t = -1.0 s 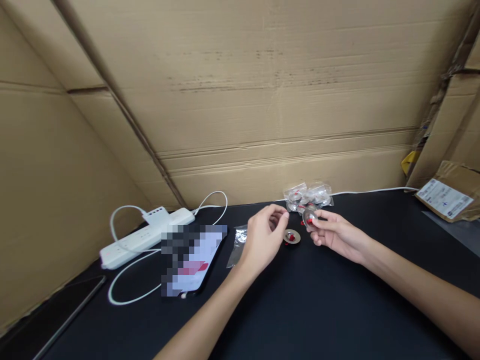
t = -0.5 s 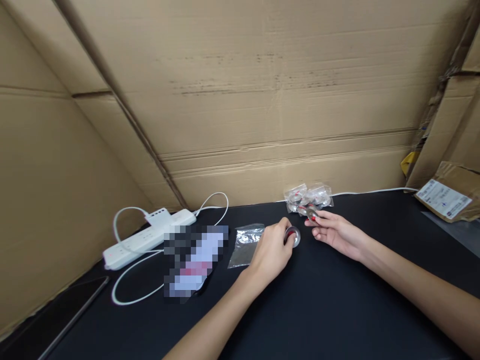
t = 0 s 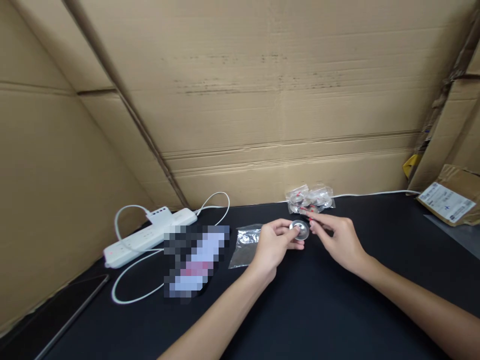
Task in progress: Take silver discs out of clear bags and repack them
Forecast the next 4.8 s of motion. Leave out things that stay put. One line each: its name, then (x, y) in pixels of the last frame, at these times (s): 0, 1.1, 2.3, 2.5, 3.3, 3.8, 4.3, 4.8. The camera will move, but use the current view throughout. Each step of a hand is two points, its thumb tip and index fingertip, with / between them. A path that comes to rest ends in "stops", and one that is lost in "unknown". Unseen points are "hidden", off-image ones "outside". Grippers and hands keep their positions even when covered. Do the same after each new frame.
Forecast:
silver disc with red cord: (312, 217) (307, 226) (308, 228) (309, 225) (309, 225) (311, 222) (306, 228) (305, 224)
right hand: (311, 225)/(304, 213) (310, 225)/(304, 222) (309, 224)/(313, 228) stops

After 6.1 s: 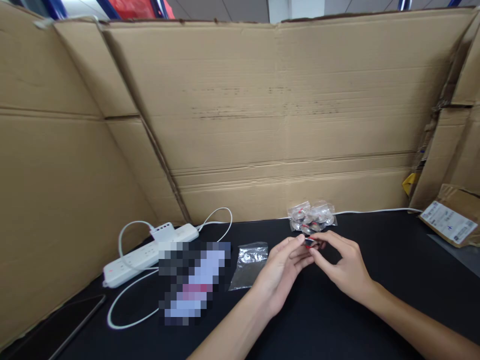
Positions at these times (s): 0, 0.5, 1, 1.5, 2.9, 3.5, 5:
silver disc with red cord: (310, 243) (311, 245) (310, 245) (308, 241) (313, 236) (309, 255) hidden
silver disc with red cord: (311, 240) (311, 242) (310, 242) (308, 238) (314, 233) (310, 251) hidden
clear zip bag: (249, 265) (249, 265) (249, 265) (249, 265) (295, 264) (298, 275) (314, 254)
left hand: (303, 236)/(309, 239) (305, 237)/(310, 242) (305, 238)/(310, 240) (301, 234)/(309, 244) (303, 238)/(302, 244) (311, 253)/(312, 250) (310, 241)/(306, 235)
right hand: (315, 250)/(309, 239) (317, 251)/(313, 245) (319, 252)/(316, 249) (316, 249)/(316, 249) (320, 242)/(322, 244) (316, 256)/(316, 256) (321, 242)/(316, 242)

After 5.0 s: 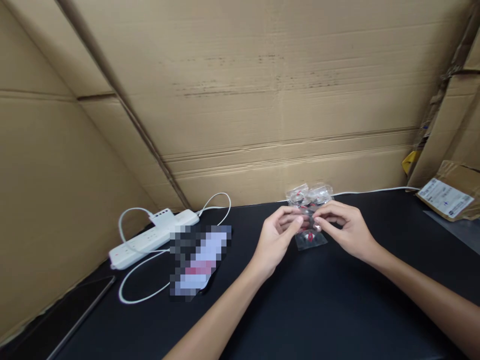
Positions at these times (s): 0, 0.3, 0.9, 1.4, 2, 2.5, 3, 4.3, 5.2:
clear zip bag: (310, 231) (313, 232) (310, 232) (312, 235) (315, 230) (317, 238) (311, 245) (316, 234) (345, 194)
left hand: (306, 220)/(303, 215) (314, 232)/(311, 226) (303, 220)/(306, 222) (300, 216)/(303, 214) (301, 218)/(302, 218) (310, 226)/(307, 214) (305, 228)/(307, 238) (307, 232)/(307, 226) (298, 218)/(297, 221)
right hand: (317, 221)/(313, 220) (319, 217)/(318, 215) (316, 219)/(315, 219) (319, 214)/(316, 210) (324, 209)/(321, 214) (311, 226)/(312, 230) (312, 231)/(312, 232) (320, 219)/(317, 217) (341, 199)/(342, 198)

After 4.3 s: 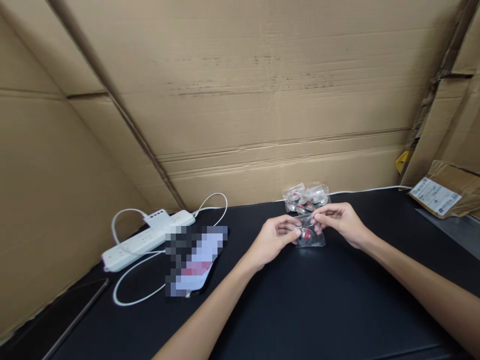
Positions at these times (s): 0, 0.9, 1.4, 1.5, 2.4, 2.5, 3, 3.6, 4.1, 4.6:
clear zip bag: (309, 231) (338, 193) (352, 197) stops
clear zip bag: (317, 194) (317, 194) (317, 194) (317, 194) (317, 194) (321, 193) (312, 183) (294, 226) (299, 221) (295, 225)
silver disc: hidden hidden hidden hidden hidden hidden (315, 193) (290, 227) (292, 221) (290, 229)
left hand: (303, 231)/(303, 225) (294, 218)/(293, 220) (296, 224)/(294, 225) (297, 224)/(295, 226) (300, 225)/(297, 229) (300, 225)/(297, 229) (299, 219)/(299, 223) (304, 226)/(302, 229) (295, 218)/(290, 221) (289, 211)/(291, 218)
right hand: (316, 218)/(313, 217) (336, 198)/(338, 198) (352, 198)/(360, 199) (354, 197)/(363, 194) (329, 211)/(323, 199) (331, 205)/(330, 192) (331, 196)/(330, 189) (314, 220)/(306, 213) (312, 215)/(316, 219) (302, 230)/(300, 232)

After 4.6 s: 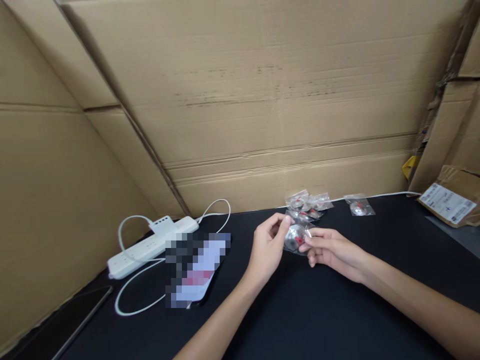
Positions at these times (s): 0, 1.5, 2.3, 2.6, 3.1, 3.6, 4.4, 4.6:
clear zip bag: (298, 236) (300, 233) (281, 219) (280, 220) (270, 225) (264, 227) stops
silver disc: (294, 238) (305, 238) (322, 229) (327, 236) (321, 238) (315, 245) (302, 235) (305, 240)
silver disc: hidden (321, 235) (333, 234) (334, 236) (330, 237) (321, 240) (326, 234) (325, 239)
left hand: (292, 219)/(295, 226) (298, 225)/(293, 229) (273, 213)/(275, 221) (272, 214)/(274, 220) (255, 231)/(251, 218) (314, 251)/(319, 243) (305, 233)/(303, 234) (308, 234)/(305, 237)
right hand: (306, 239)/(304, 241) (310, 238)/(311, 237) (322, 222)/(322, 221) (321, 227)/(319, 223) (320, 230)/(315, 227) (314, 226)/(309, 233) (307, 233)/(310, 238) (306, 239)/(308, 243)

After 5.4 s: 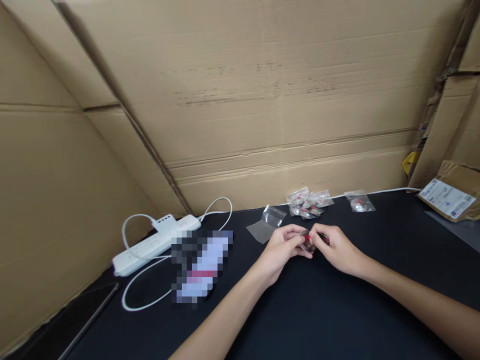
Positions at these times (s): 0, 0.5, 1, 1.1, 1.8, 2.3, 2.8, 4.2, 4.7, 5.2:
silver disc: (307, 243) (297, 243) hidden hidden hidden hidden (293, 243) stops
silver disc: (328, 230) (329, 227) (326, 237) (329, 230) (321, 239) (328, 233) (333, 228) (326, 234) stops
red cord loop: (307, 237) (312, 227) (310, 233) (312, 241) hidden hidden (313, 250) stops
red cord loop: (330, 229) (331, 226) hidden hidden hidden hidden (308, 235) (305, 237) (305, 240) (305, 235)
left hand: (311, 237)/(310, 235) (296, 237)/(299, 237) (305, 236)/(311, 240) (308, 241)/(313, 245) (321, 246)/(324, 245) (316, 243)/(317, 251) (300, 236)/(303, 237) stops
right hand: (309, 233)/(315, 246) (313, 223)/(319, 231) (312, 226)/(313, 233) (317, 217)/(316, 226) (318, 212)/(303, 230) (309, 220)/(304, 240) (325, 218)/(328, 217) unknown

